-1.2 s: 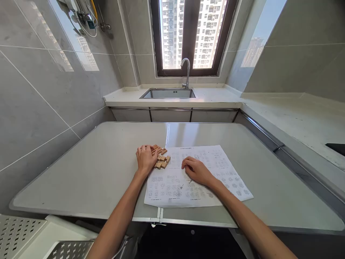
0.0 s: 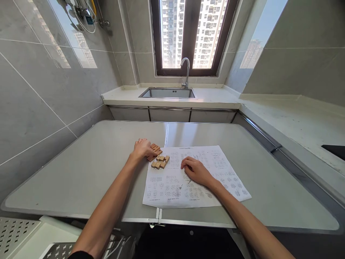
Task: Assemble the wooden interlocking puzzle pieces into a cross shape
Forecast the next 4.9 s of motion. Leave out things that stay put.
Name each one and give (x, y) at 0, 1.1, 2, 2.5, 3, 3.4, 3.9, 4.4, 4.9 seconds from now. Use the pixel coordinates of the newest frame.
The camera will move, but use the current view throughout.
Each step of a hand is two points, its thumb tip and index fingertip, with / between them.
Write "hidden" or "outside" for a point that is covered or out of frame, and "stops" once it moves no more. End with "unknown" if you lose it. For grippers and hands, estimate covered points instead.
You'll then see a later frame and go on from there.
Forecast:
dark brown notched wooden slat: (157, 153) (155, 151) (155, 148) (150, 146) (153, 150) stops
dark brown slotted wooden slat: (155, 149) (154, 147) (152, 146) (142, 150) (145, 143) (176, 152) (177, 163) (183, 151) (191, 151)
dark brown slotted wooden slat: (153, 146) hidden hidden (137, 153) (136, 151) (163, 164) (195, 159) (187, 160) (196, 165)
left hand: (158, 156)/(149, 152) (152, 155)/(148, 153) (151, 149)/(147, 152) (152, 146)/(142, 149) (150, 139)/(148, 147) (179, 148)/(177, 158) (182, 150)/(187, 155) (186, 150)/(192, 146) (155, 147)/(149, 149)
right hand: (187, 167)/(183, 171) (187, 167)/(183, 171) (187, 167)/(182, 170) (187, 167)/(182, 170) (186, 167)/(182, 170) (187, 154)/(183, 159) (195, 147)/(196, 156) (183, 161)/(185, 163) (192, 150)/(194, 158)

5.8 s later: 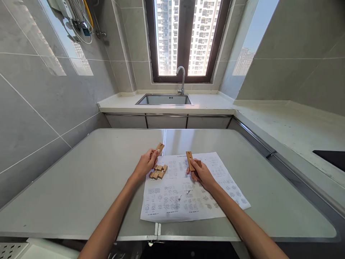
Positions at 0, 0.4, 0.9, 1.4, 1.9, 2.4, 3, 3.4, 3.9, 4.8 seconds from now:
dark brown notched wooden slat: (158, 150) (184, 161) (186, 164) (183, 168) (184, 169) (184, 171) (183, 171) (182, 172) (187, 167) (182, 161)
dark brown slotted wooden slat: (190, 161) (191, 165) (191, 159) (188, 163) (189, 163) (189, 164) (189, 165) (186, 167) (187, 166) (182, 164)
left hand: (158, 152)/(157, 157) (182, 162)/(183, 166) (182, 165)/(183, 168) (182, 167)/(182, 172) (182, 167)/(182, 173) (184, 168)/(183, 175) (184, 167)/(181, 174) (183, 166)/(183, 172) (184, 167)/(181, 174) (180, 163)/(182, 168)
right hand: (191, 159)/(191, 165) (189, 162)/(186, 161) (189, 164)/(186, 154) (188, 168)/(183, 157) (188, 169)/(183, 156) (188, 171)/(183, 157) (188, 171)/(183, 157) (185, 173)/(180, 159) stops

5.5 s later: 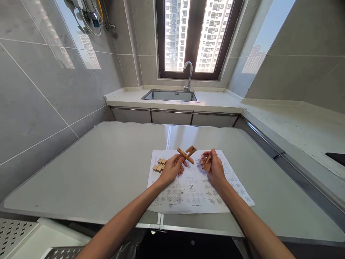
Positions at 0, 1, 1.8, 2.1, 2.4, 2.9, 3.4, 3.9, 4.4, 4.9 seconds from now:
dark brown notched wooden slat: (187, 154) (191, 159) (196, 165) (197, 167) (197, 168) (197, 170) (198, 175) (199, 177) (200, 174) (199, 174)
dark brown slotted wooden slat: (185, 155) (189, 161) (192, 165) (193, 167) (193, 167) (193, 169) (193, 178) (193, 179) (194, 177) (193, 176)
dark brown slotted wooden slat: (208, 164) (204, 153) (207, 154) (204, 152) (201, 152) (199, 157) (197, 168) (197, 172) stops
left hand: (185, 157)/(186, 161) (189, 162)/(189, 166) (191, 166)/(191, 170) (191, 167)/(191, 171) (191, 168)/(191, 171) (191, 169)/(191, 171) (193, 173)/(193, 174) (192, 173)/(193, 173) (193, 172)/(193, 173) (192, 169)/(191, 170)
right hand: (213, 148)/(205, 155) (210, 148)/(208, 150) (207, 148)/(207, 156) (205, 148)/(204, 155) (203, 150)/(202, 154) (203, 151)/(201, 156) (197, 159)/(197, 164) (196, 160)/(192, 160) (195, 158)/(190, 161) (194, 161)/(192, 165)

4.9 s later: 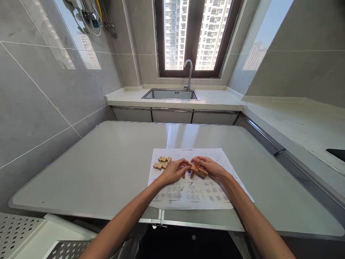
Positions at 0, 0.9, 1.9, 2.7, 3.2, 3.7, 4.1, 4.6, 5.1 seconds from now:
dark brown notched wooden slat: (198, 171) (196, 170) (196, 170) (203, 150) (221, 147) stops
dark brown slotted wooden slat: (192, 173) (190, 172) (189, 171) (202, 150) (224, 149) (221, 150) stops
dark brown slotted wooden slat: (195, 168) (192, 167) (191, 167) (203, 149) (220, 147) (220, 151) stops
light notched wooden block: (167, 163) (167, 163) (167, 163) (167, 163) (167, 163) (167, 163) (167, 163) (170, 164) (177, 165)
light notched wooden block: (162, 163) (162, 163) (162, 163) (162, 163) (162, 163) (162, 163) (162, 163) (166, 164) (173, 166)
light notched wooden block: (158, 162) (158, 162) (158, 162) (158, 162) (158, 162) (158, 162) (158, 162) (162, 165) (168, 166)
left hand: (192, 167)/(192, 168) (190, 162)/(190, 166) (189, 161)/(189, 164) (184, 155)/(183, 153) (189, 161)/(189, 161) (184, 160)/(184, 162) (159, 149)/(162, 152) (166, 152)/(168, 156) (174, 176)/(173, 161)
right hand: (194, 159)/(192, 163) (193, 159)/(192, 162) (192, 161)/(194, 165) (205, 150)/(207, 152) (215, 149)/(221, 148) (188, 165)/(186, 166) (188, 165)/(186, 166) (188, 165)/(186, 166) (185, 171)/(182, 165)

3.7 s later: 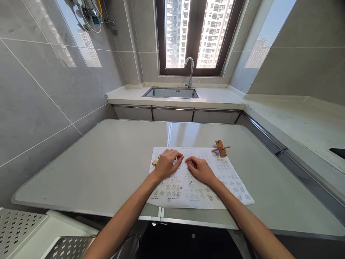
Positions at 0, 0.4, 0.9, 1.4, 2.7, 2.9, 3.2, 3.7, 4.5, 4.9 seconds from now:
light notched wooden block: (166, 161) (166, 161) (170, 162) (177, 163) (187, 156) (185, 158) (181, 170) (181, 165) (185, 157) (190, 160)
light notched wooden block: (161, 161) (161, 161) (165, 162) (172, 164) (178, 167) (178, 167) (181, 160) (178, 170) stops
light notched wooden block: (155, 162) (155, 162) (162, 163) (168, 164) (175, 159) (175, 159) (177, 160) (177, 161) (180, 162) (181, 163)
left hand: (183, 158)/(183, 160) (159, 147)/(162, 150) (166, 150)/(168, 154) (174, 174)/(173, 160) (180, 169)/(177, 153) (181, 170)/(178, 153) (183, 172)/(183, 155) (176, 154)/(178, 156) stops
right hand: (188, 163)/(185, 164) (188, 164)/(186, 165) (188, 164)/(186, 165) (185, 169)/(182, 163) (190, 160)/(189, 156) (189, 163)/(187, 158) (187, 174)/(182, 170) (185, 170)/(182, 166) (192, 156)/(186, 156) (192, 154)/(186, 158)

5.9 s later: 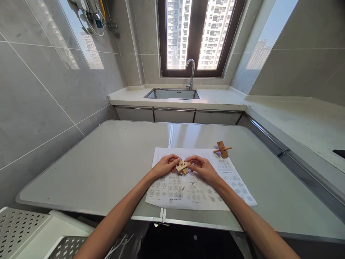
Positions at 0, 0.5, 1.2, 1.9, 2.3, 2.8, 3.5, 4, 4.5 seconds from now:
left hand: (181, 160)/(182, 163) (182, 161)/(183, 163) (185, 169)/(184, 163) (185, 166)/(186, 161) (185, 166)/(186, 160) (183, 162)/(185, 161) stops

